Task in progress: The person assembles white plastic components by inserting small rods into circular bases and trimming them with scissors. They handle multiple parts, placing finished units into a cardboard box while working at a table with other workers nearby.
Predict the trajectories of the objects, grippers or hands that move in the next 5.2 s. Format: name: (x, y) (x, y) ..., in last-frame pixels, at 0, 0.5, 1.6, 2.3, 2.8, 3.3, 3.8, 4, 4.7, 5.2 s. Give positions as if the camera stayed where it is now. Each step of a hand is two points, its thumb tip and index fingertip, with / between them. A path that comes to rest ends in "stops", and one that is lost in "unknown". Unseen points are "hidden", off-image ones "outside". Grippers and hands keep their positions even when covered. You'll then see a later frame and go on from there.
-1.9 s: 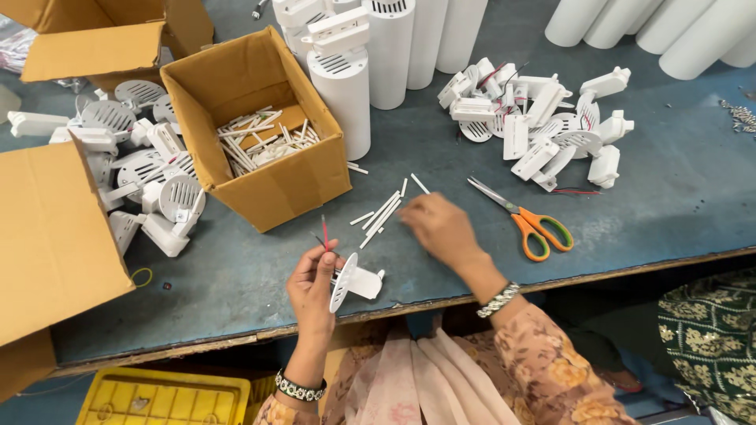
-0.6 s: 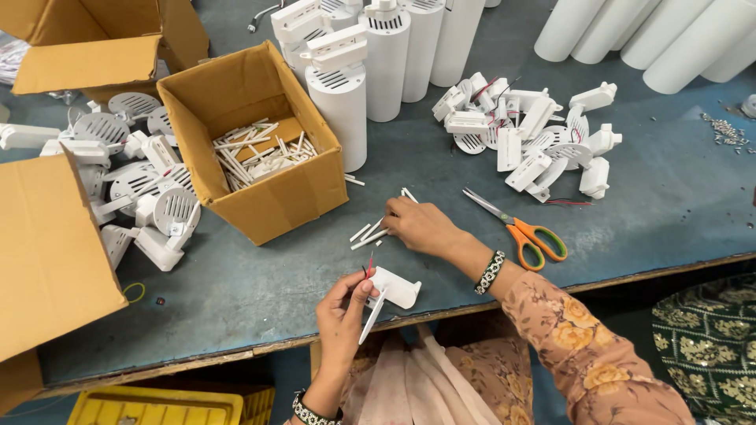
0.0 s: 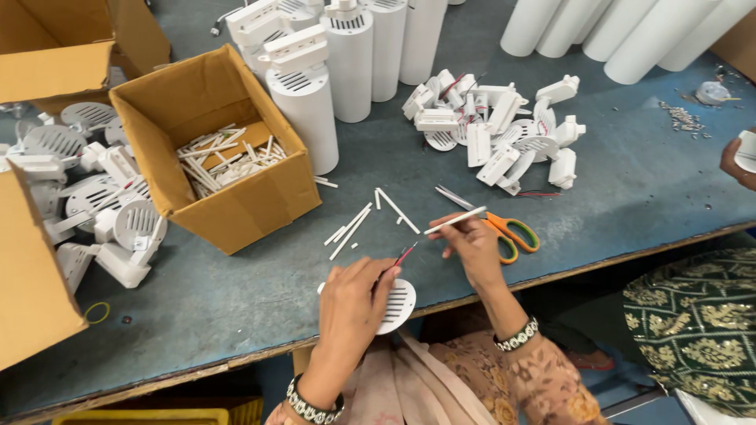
white vented disc with adapter and wires: (390, 305) (414, 305) (414, 309) (421, 305) (408, 282) (419, 276) (421, 286) (419, 285) (419, 287) (417, 280)
long thin white tube: (455, 221) (483, 237) (475, 249) (452, 261) (456, 274) (474, 275) (474, 278) (474, 281) (457, 285) (448, 275)
left hand: (394, 271)/(392, 266) (426, 272)/(424, 264) (431, 276)/(428, 270) (429, 289)/(419, 264) (382, 301)/(387, 273) (398, 293)/(409, 282) (404, 297)/(409, 299) (401, 297)/(405, 299) (397, 300)/(404, 300) (390, 297)/(405, 293)
right hand: (443, 227)/(438, 223) (475, 244)/(469, 237) (461, 254)/(463, 248) (440, 274)/(435, 267) (440, 277)/(439, 273) (455, 275)/(448, 274) (451, 283)/(445, 279) (449, 281)/(450, 287) (430, 293)/(425, 300) (441, 288)/(434, 280)

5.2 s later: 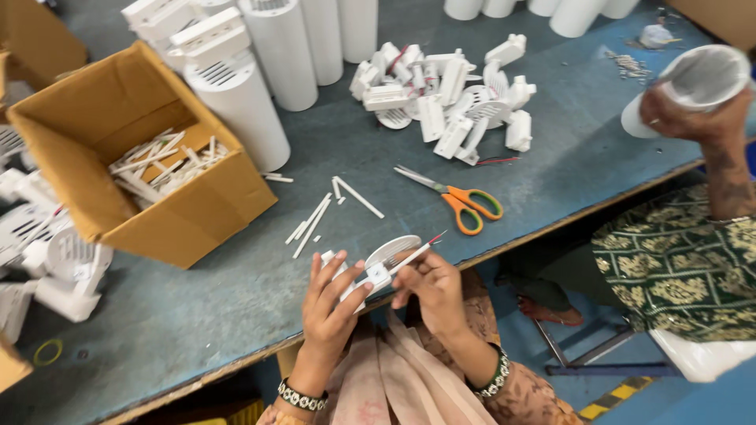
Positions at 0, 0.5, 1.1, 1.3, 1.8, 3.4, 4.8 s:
white vented disc with adapter and wires: (376, 269) (379, 271) (234, 317) (118, 312) (90, 273) (95, 289) (95, 289)
long thin white tube: (410, 259) (414, 261) (219, 276) (128, 283) hidden hidden hidden
white vented disc with adapter and wires: (431, 117) (431, 117) (431, 117) (431, 117) (431, 117) hidden (394, 237)
left hand: (353, 290)/(366, 283) (358, 291)/(368, 285) (247, 333)/(222, 337) (154, 339)/(119, 333) (140, 288)/(99, 278) (256, 308)/(237, 301) (314, 253)/(315, 243)
right hand: (405, 273)/(399, 265) (412, 263)/(406, 265) (423, 269)/(408, 256) (426, 314)/(414, 291) (402, 324)/(399, 304) (404, 142)/(406, 123) (391, 193)/(385, 191)

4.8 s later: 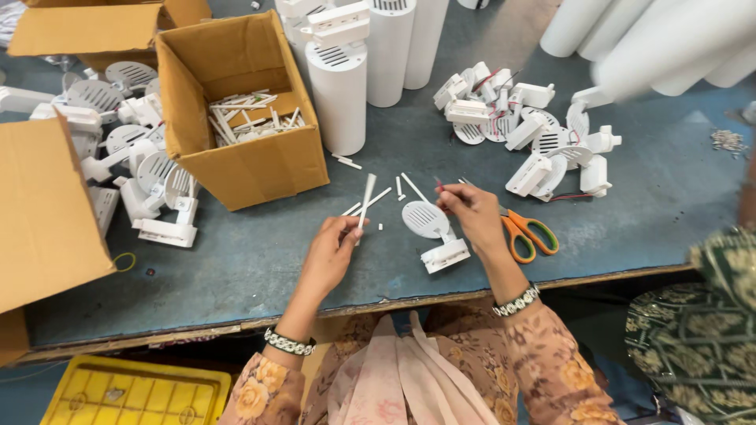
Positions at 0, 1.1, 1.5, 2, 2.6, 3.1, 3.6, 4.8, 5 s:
white vented disc with adapter and wires: (437, 236) (436, 280) (440, 279) (443, 273) (427, 270) (411, 279) (439, 286) (450, 292) (450, 294)
long thin white tube: (366, 203) (399, 225) (407, 235) (456, 200) (442, 200) (404, 212) (383, 267) (407, 272) (411, 282)
left hand: (360, 230)/(362, 223) (419, 248)/(423, 242) (429, 257)/(431, 249) (463, 224)/(448, 216) (443, 231)/(430, 220) (421, 240)/(409, 231) (425, 282)/(417, 273) (438, 284)/(434, 280) (435, 289)/(444, 268)
right hand: (444, 194)/(438, 191) (444, 273)/(446, 269) (445, 271)/(448, 266) (450, 240)/(452, 233) (441, 254)/(438, 237) (412, 279)/(413, 257) (435, 299)/(448, 276) (454, 303)/(457, 286) (452, 304)/(457, 287)

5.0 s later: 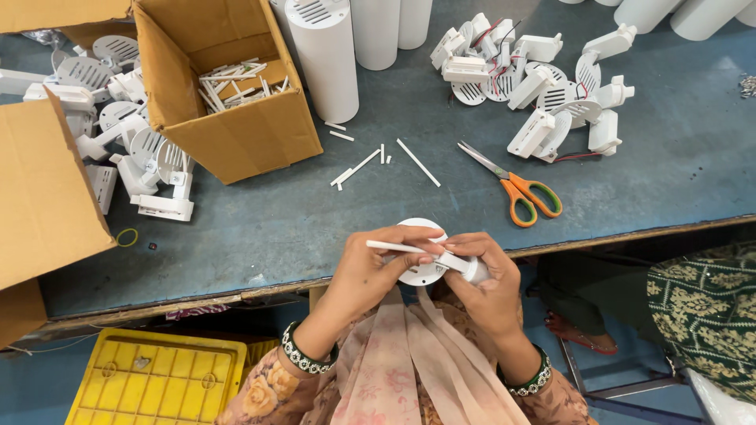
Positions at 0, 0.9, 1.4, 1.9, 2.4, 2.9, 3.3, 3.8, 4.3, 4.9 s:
white vented disc with adapter and wires: (437, 257) (428, 254) (425, 267) (424, 271) (424, 268) (422, 268) (417, 262) (419, 256) (436, 258) (219, 229)
long thin white tube: (399, 247) (393, 243) (394, 250) (392, 233) (389, 248) (396, 254) (390, 252) (394, 242) (443, 208) (212, 184)
left hand: (424, 254)/(434, 232) (413, 249)/(406, 237) (410, 261)/(413, 241) (418, 256)/(407, 248) (417, 263)/(415, 258) (419, 266)/(410, 259) (412, 260)/(413, 248) (403, 255)/(406, 237) (406, 289)/(366, 202) (209, 208)/(152, 186)
right hand: (447, 270)/(451, 253) (439, 269)/(445, 252) (435, 276)/(436, 256) (431, 280)/(430, 260) (435, 282)/(436, 263) (428, 279)/(430, 262) (426, 273)/(430, 253) (427, 267)/(433, 249) (430, 257)/(434, 231) (383, 249)/(379, 230)

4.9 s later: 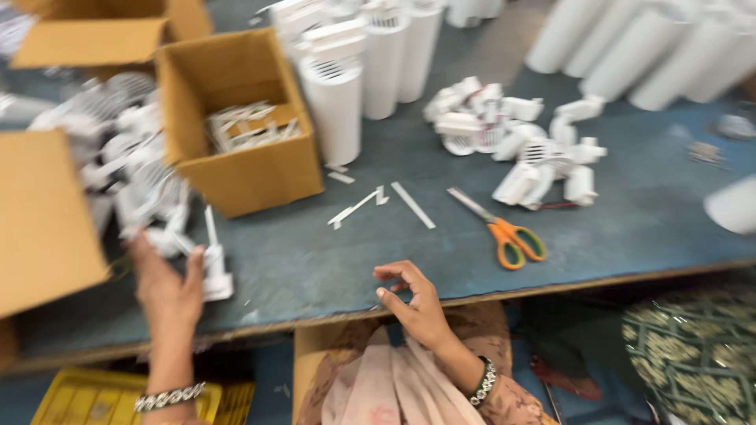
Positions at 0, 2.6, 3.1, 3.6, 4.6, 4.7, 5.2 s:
white vented disc with adapter and wires: (213, 272) hidden hidden (189, 237) stops
bunch of short white tubes: (352, 209) (352, 209) (352, 209) (352, 209) (381, 210) (383, 203) (376, 191)
right hand: (382, 292)/(378, 272) outside outside (395, 294)/(395, 297) (629, 246)/(602, 233) (639, 198)/(620, 194) (433, 294)/(423, 299)

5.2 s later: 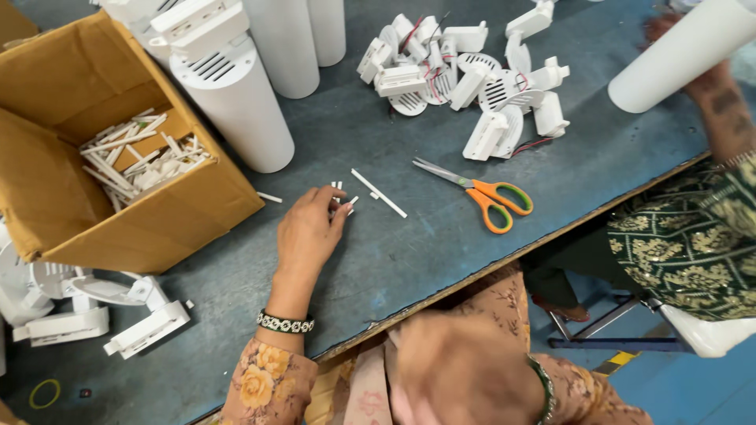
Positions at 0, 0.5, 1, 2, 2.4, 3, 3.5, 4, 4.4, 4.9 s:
white vented disc with adapter and wires: (493, 135) (493, 135) (493, 135) (487, 137) (451, 187) (415, 207) (409, 211) (404, 227) (420, 212) (421, 207)
bunch of short white tubes: (343, 197) (336, 195) (338, 211) (290, 223) stops
left hand: (350, 206)/(341, 198) (349, 201)/(343, 191) (353, 203)/(347, 196) (393, 233)/(386, 206) (385, 229)/(380, 208) (377, 216)/(383, 207) (399, 238)/(399, 220) (402, 245)/(395, 238) (400, 230)/(393, 225) (392, 211)/(391, 204)
right hand: (444, 306)/(433, 309) (543, 161)/(542, 150) (514, 145)/(519, 157) (521, 109)/(512, 103) (473, 159)/(467, 153) (412, 240)/(404, 207) (402, 237)/(405, 212) (397, 251)/(401, 225) (406, 238)/(410, 214) (402, 232)/(412, 205)

